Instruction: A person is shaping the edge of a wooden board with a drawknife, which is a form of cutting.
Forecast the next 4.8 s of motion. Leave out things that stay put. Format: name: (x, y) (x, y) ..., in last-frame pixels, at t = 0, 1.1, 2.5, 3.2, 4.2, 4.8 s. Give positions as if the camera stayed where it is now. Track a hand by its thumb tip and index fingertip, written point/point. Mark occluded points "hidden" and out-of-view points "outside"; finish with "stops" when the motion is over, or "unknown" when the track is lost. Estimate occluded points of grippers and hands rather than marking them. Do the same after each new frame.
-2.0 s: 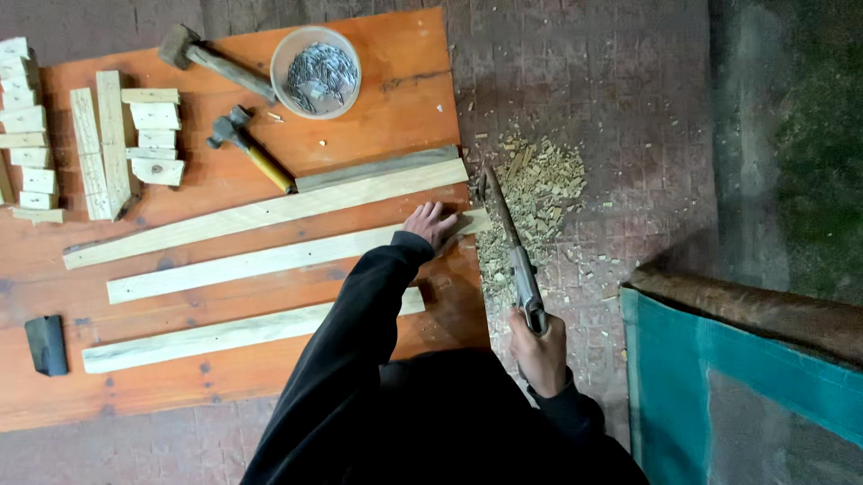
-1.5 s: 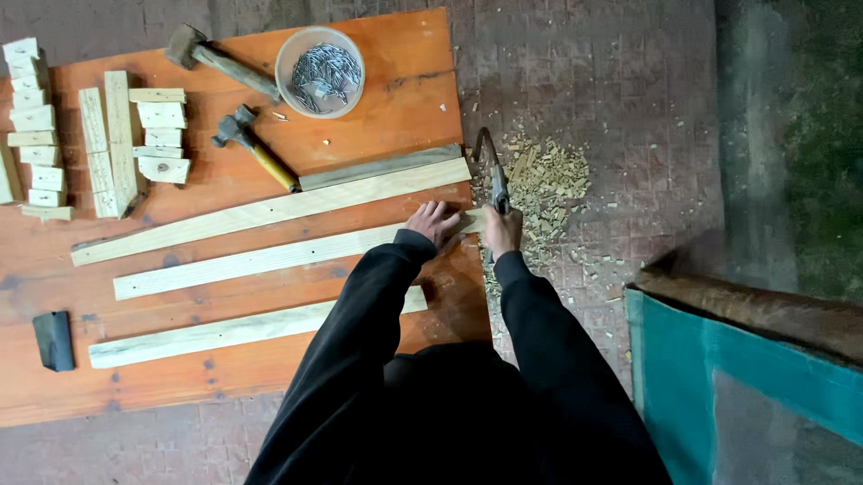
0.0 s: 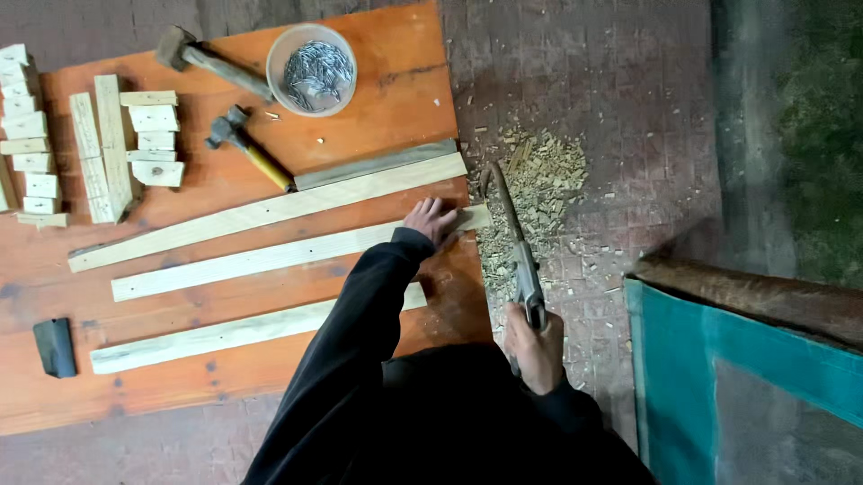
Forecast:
metal hacksaw: (520, 248) (524, 251) (495, 169) (499, 198) (493, 170) (506, 225)
right hand: (506, 300)/(509, 340) (507, 309)/(511, 342) (484, 210)/(485, 224) (488, 244)/(491, 264) (479, 197)/(483, 213) (494, 274)/(498, 292)

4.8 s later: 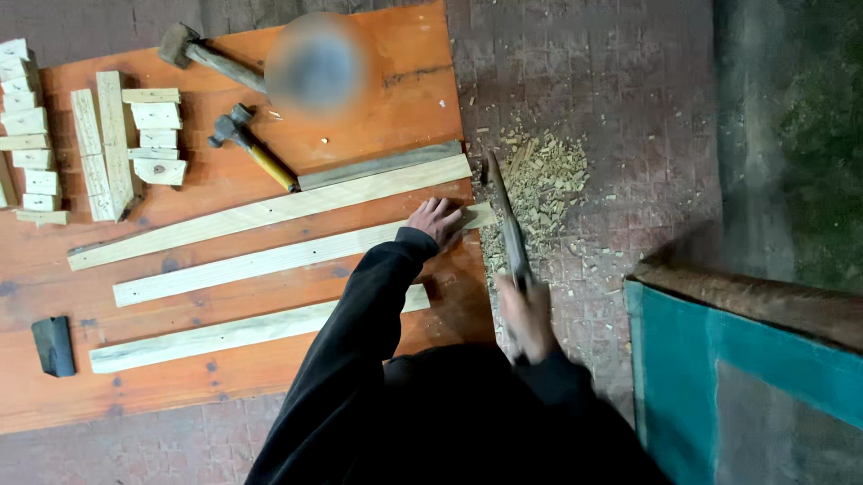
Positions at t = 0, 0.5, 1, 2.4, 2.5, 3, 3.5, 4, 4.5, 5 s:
metal hacksaw: (511, 229) (509, 196) (502, 183) (526, 197) (521, 195) (521, 234) (499, 180) (511, 205) (516, 213) (504, 202)
right hand: (499, 278)/(502, 297) (496, 232)/(501, 253) (488, 200)/(492, 217) (524, 202)/(533, 221) (512, 210)/(517, 229) (509, 277)/(515, 302) (487, 207)/(491, 225) (499, 240)/(506, 256) (500, 247)/(506, 270) (490, 246)/(495, 267)

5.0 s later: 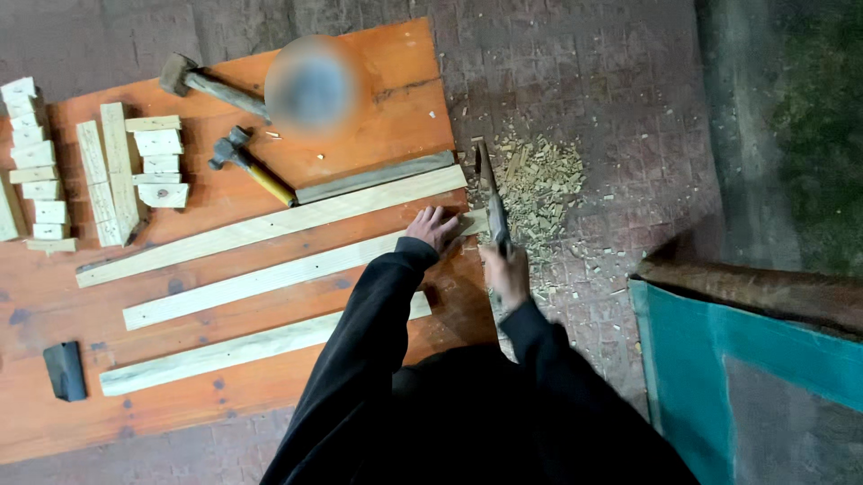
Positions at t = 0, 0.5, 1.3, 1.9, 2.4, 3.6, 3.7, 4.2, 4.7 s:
metal hacksaw: (494, 205) (498, 233) (505, 239) (497, 201) (489, 205) (517, 248) (520, 252) (498, 205) (519, 254)
right hand: (483, 248)/(489, 268) (493, 288)/(500, 304) (501, 301)/(507, 320) (487, 242)/(497, 260) (471, 243)/(482, 269) (510, 291)/(515, 322) (516, 293)/(517, 327) (495, 244)/(500, 260) (512, 308)/(517, 336)

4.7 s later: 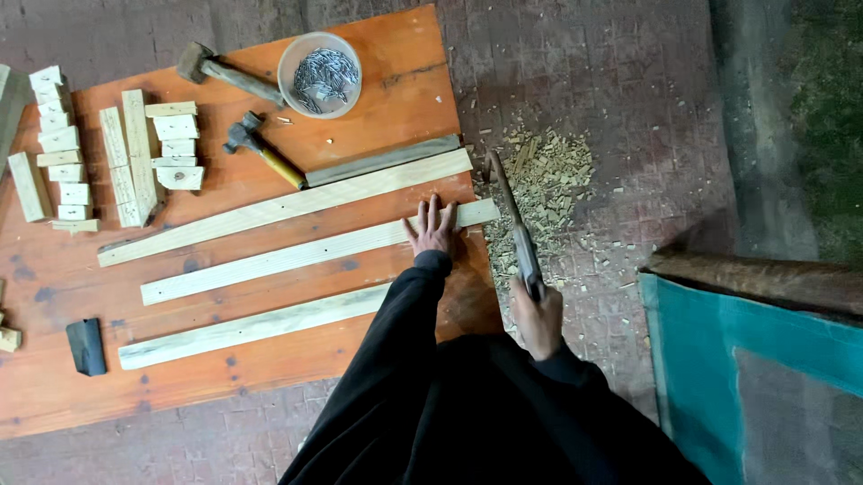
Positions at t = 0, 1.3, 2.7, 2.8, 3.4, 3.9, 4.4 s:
metal hacksaw: (519, 230) (499, 178) (514, 183) (513, 183) (506, 194) (517, 232) (508, 179)
right hand: (512, 283)/(517, 310) (496, 214)/(497, 227) (517, 184)/(520, 194) (511, 185)/(517, 196) (499, 234)/(506, 252) (511, 282)/(517, 310) (494, 211)/(496, 230)

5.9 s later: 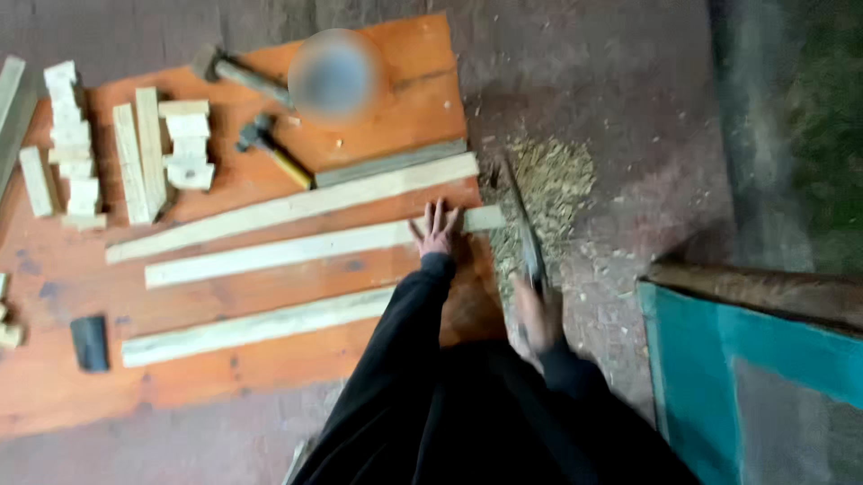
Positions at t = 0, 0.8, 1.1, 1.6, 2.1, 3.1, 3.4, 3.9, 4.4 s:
metal hacksaw: (525, 232) (527, 231) (514, 190) (533, 234) (521, 204) (527, 219) (510, 177) (510, 177) (525, 215)
right hand: (516, 282)/(528, 286) (517, 275)/(522, 297) (503, 227)/(507, 244) (522, 282)/(534, 308) (510, 247)/(519, 269) (517, 261)/(525, 279) (502, 208)/(505, 224) (504, 209)/(506, 223) (519, 255)/(527, 273)

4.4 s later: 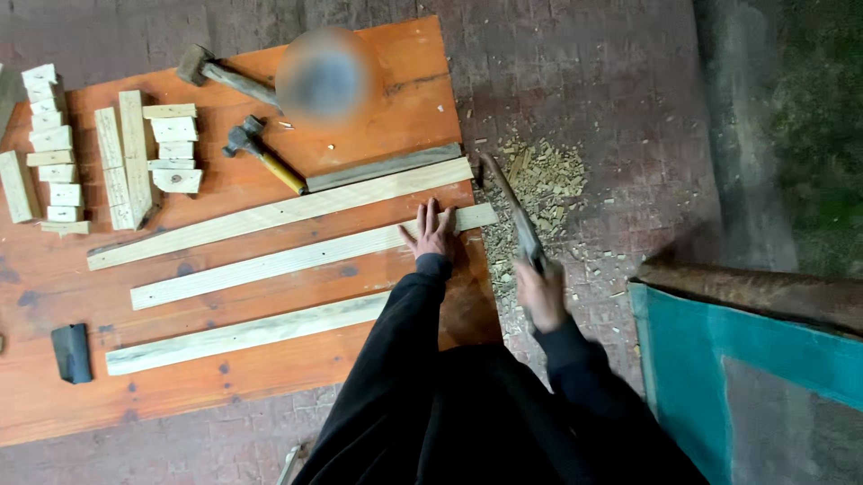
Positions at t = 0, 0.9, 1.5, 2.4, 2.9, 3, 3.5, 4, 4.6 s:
metal hacksaw: (520, 220) (519, 182) (536, 242) (504, 178) (510, 183) (507, 187) (542, 246) (488, 183) (522, 244)
right hand: (515, 260)/(524, 279) (513, 197)/(518, 213) (530, 290)/(541, 317) (495, 205)/(498, 216) (498, 212)/(500, 229) (498, 222)/(506, 235) (532, 288)/(541, 324) (476, 225)/(475, 230) (516, 287)/(528, 324)

